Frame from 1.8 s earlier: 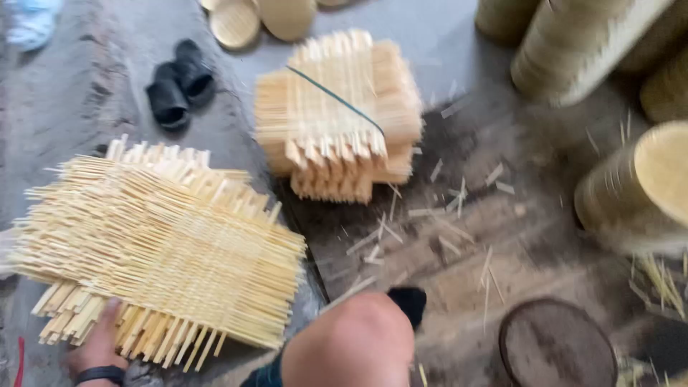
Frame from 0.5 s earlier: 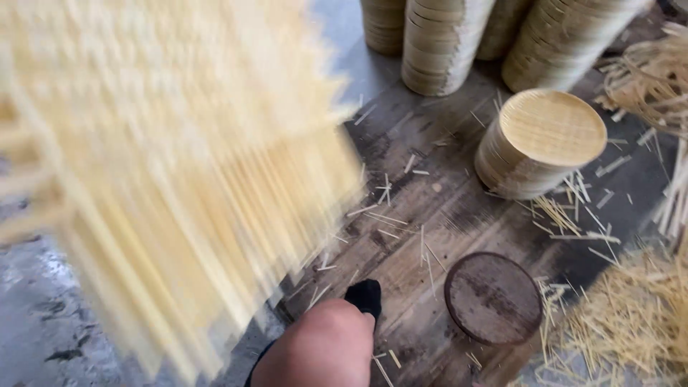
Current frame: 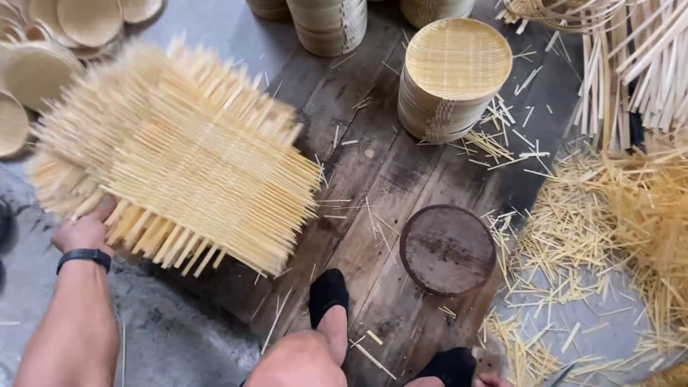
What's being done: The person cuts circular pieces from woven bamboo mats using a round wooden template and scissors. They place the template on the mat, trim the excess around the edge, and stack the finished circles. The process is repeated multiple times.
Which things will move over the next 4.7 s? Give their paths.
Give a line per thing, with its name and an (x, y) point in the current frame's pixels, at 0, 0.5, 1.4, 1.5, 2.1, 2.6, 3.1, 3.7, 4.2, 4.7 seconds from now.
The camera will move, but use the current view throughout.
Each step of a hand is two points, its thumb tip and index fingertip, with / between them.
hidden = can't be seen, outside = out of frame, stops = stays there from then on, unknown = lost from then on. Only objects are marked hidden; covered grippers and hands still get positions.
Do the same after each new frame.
stack of woven bamboo mats: (188, 167) (238, 189) (270, 169) stops
woven bamboo mat: hidden (242, 201) (462, 214) (527, 225) (457, 249) (461, 250) stops
left hand: (103, 195)/(74, 210) (204, 203)/(191, 188) (405, 171)/(401, 111) (459, 171)/(458, 113) (371, 257)/(372, 233) (417, 263)/(395, 222) (408, 257)/(390, 224) (393, 240)/(383, 223) (398, 248)/(415, 235) (408, 246)/(416, 232)

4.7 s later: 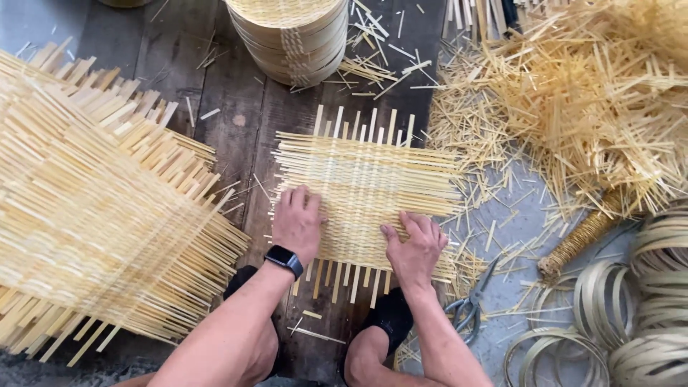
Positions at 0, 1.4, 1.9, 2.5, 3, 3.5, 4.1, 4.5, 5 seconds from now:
thin bamboo hoop: hidden (576, 386) (642, 351) (526, 198) (500, 205) (393, 165) (375, 198) (350, 201) (351, 198)
left hand: (317, 212)/(320, 193) (430, 323)/(443, 310) (445, 333)/(451, 327) (441, 319)/(427, 309) (419, 264)/(418, 263) (294, 150)/(329, 153) (302, 165)/(308, 191) (295, 187)/(292, 179) (307, 192)/(299, 186)
right hand: (383, 228)/(401, 214) (515, 376)/(529, 380) outside (394, 372)/(422, 310) (545, 269)/(524, 290) (527, 168)/(481, 158) (471, 172)/(454, 195) (400, 202)/(407, 195) (402, 200)/(405, 196)

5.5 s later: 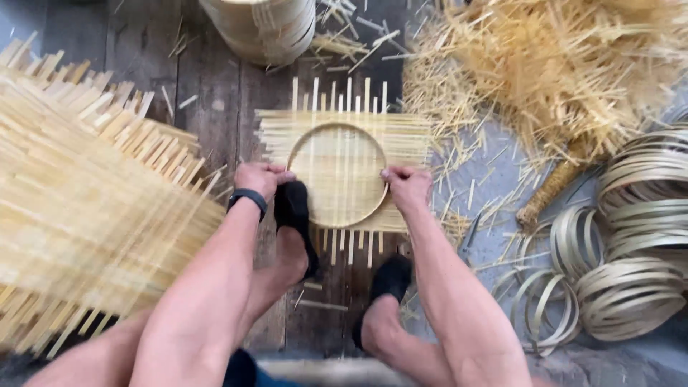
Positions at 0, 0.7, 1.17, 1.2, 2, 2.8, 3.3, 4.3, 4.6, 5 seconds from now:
woven bamboo mat: (341, 170) (333, 159) (341, 153) (343, 152) (348, 174) (417, 164) (399, 174) (386, 188) (388, 189) (397, 196)
thin bamboo hoop: (338, 174) (338, 181) (340, 186) (340, 185) (339, 188) hidden hidden (357, 190) (358, 190) (365, 196)
round dark wooden template: hidden hidden hidden hidden hidden (365, 179) (366, 182) (359, 190) (360, 192) (367, 197)
metal scissors: (470, 239) (470, 239) (470, 239) (470, 239) (470, 239) (461, 272) (473, 250) (421, 202) (432, 193) (441, 186)
left hand: (292, 175)/(282, 170) (330, 142)/(327, 130) (335, 140)/(337, 138) (336, 142)/(338, 139) (344, 153)/(334, 139) (376, 207)/(362, 153) (359, 216)/(386, 184) (370, 214)/(377, 180) (368, 217)/(378, 185) (368, 222)/(385, 195)
right hand: (386, 172)/(392, 167) (331, 210)/(339, 174) (321, 219)/(324, 186) (325, 212)/(326, 185) (423, 179)/(416, 159) (439, 297)/(449, 298) (441, 270)/(451, 263) (410, 233)/(421, 222) (417, 220)/(429, 216) (418, 213)/(431, 207)

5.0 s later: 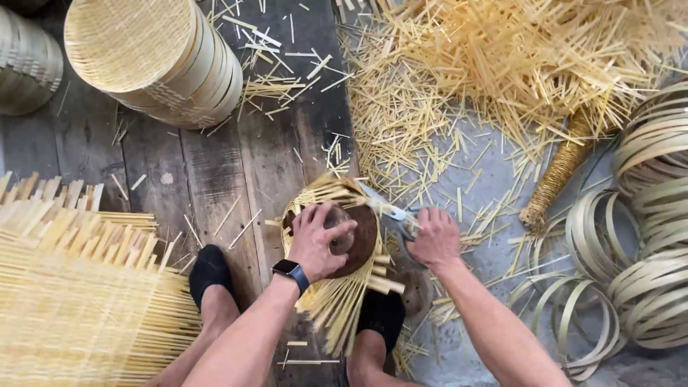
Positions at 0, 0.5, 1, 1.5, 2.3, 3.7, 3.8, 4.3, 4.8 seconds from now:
woven bamboo mat: (335, 249) (321, 251) (323, 250) (314, 248) (319, 235) (324, 218) (325, 220) (329, 236) (328, 242)
thin bamboo hoop: (333, 231) (329, 229) (330, 234) (331, 234) (333, 243) (327, 240) stops
round dark wooden template: (335, 232) (329, 230) (329, 235) (332, 234) (333, 243) (327, 240) stops
metal scissors: (398, 215) (410, 218) (401, 220) (397, 221) (403, 225) (398, 220) (397, 223) (379, 214) (382, 218)
left hand: (343, 259)/(354, 225) (294, 215)/(305, 176) (292, 175)/(290, 173) (350, 253)/(314, 210) (336, 274)/(335, 219) (356, 261)/(320, 209) (353, 264)/(331, 212) (347, 268)/(349, 225) (341, 273)/(344, 223)
right hand: (406, 228)/(420, 219) (417, 233)/(433, 223) (419, 231)/(423, 224) (417, 235)/(422, 225) (422, 227)/(424, 221) (414, 229)/(420, 219) (399, 228)/(415, 209) (396, 227)/(409, 206) (402, 228)/(406, 206)

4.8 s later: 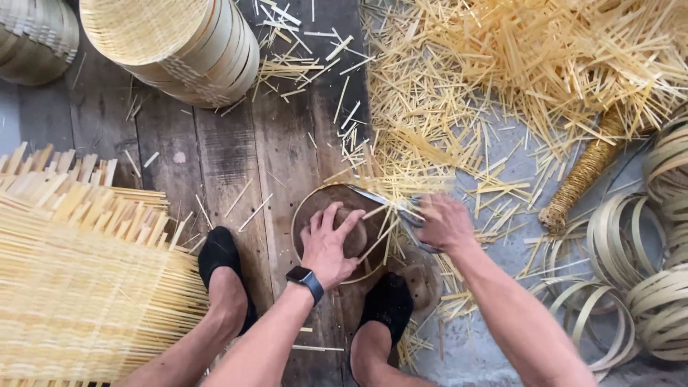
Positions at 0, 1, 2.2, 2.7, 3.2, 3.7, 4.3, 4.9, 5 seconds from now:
woven bamboo mat: (344, 231) hidden hidden hidden hidden hidden (363, 222) (313, 208) (316, 213)
thin bamboo hoop: (342, 233) (339, 233) (346, 240) (344, 249) (347, 235) (350, 230) (363, 221) (313, 208) (316, 213)
round dark wooden template: (342, 233) (339, 233) (346, 243) (345, 250) (347, 234) (351, 229) (371, 232) (421, 244) (427, 249)
metal scissors: (400, 210) (434, 204) (458, 193) stops
left hand: (355, 263)/(361, 213) (341, 268)/(366, 228) (359, 190)/(351, 190) (310, 226)/(305, 223) (310, 253)/(310, 254) (333, 266)/(323, 247) (341, 250)/(326, 214) (263, 219)/(272, 220) (278, 241)/(285, 239)
right hand: (418, 221)/(424, 199) (431, 211)/(443, 209) (388, 226)/(391, 227) (389, 252)/(387, 253) (385, 259)/(379, 263) (385, 258)/(381, 248) (369, 256)/(400, 226) (451, 270)/(442, 229) (458, 269)/(451, 232)

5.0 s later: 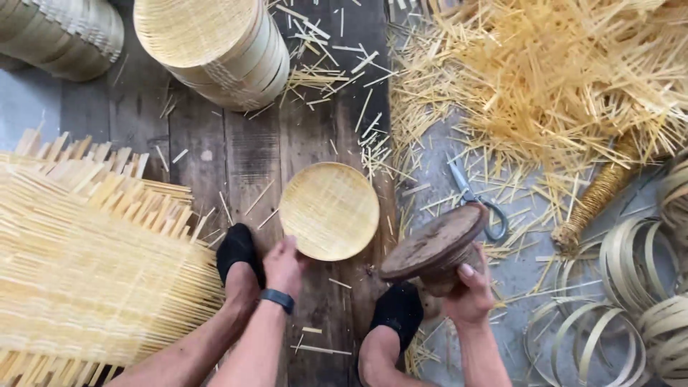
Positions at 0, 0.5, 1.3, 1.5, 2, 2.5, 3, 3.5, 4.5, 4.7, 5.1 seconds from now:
woven bamboo mat: (329, 212) (336, 200) outside (158, 5) (158, 5) (158, 5) (158, 5) (158, 5) (158, 5) (158, 5) hidden
thin bamboo hoop: (329, 212) (338, 200) outside outside outside outside hidden hidden hidden hidden hidden
round dark wooden template: (436, 249) (440, 251) (440, 257) (416, 252) (350, 222) (345, 213) (328, 215) hidden hidden hidden hidden
woven bamboo mat: hidden hidden hidden hidden (21, 281) (33, 284) (52, 213) (332, 216) (337, 216) (337, 217) (346, 204)
left hand: (290, 237)/(297, 236) (303, 251)/(319, 237) (188, 58)/(202, 42) (258, 109)/(275, 119) (230, 217)/(232, 202) (152, 232)/(150, 222) (204, 201)/(200, 198) (255, 202)/(250, 205) (313, 236)/(286, 217) (312, 233)/(312, 208) (343, 268)/(356, 224)
right hand: (467, 270)/(461, 235) (465, 269)/(467, 239) (464, 271)/(469, 245) (446, 267)/(445, 235) (380, 235)/(376, 225) (377, 228)/(371, 223) (388, 232)/(405, 200) (452, 199)/(426, 202) (364, 237)/(389, 213) (367, 236)/(393, 213) (488, 247)/(508, 237)

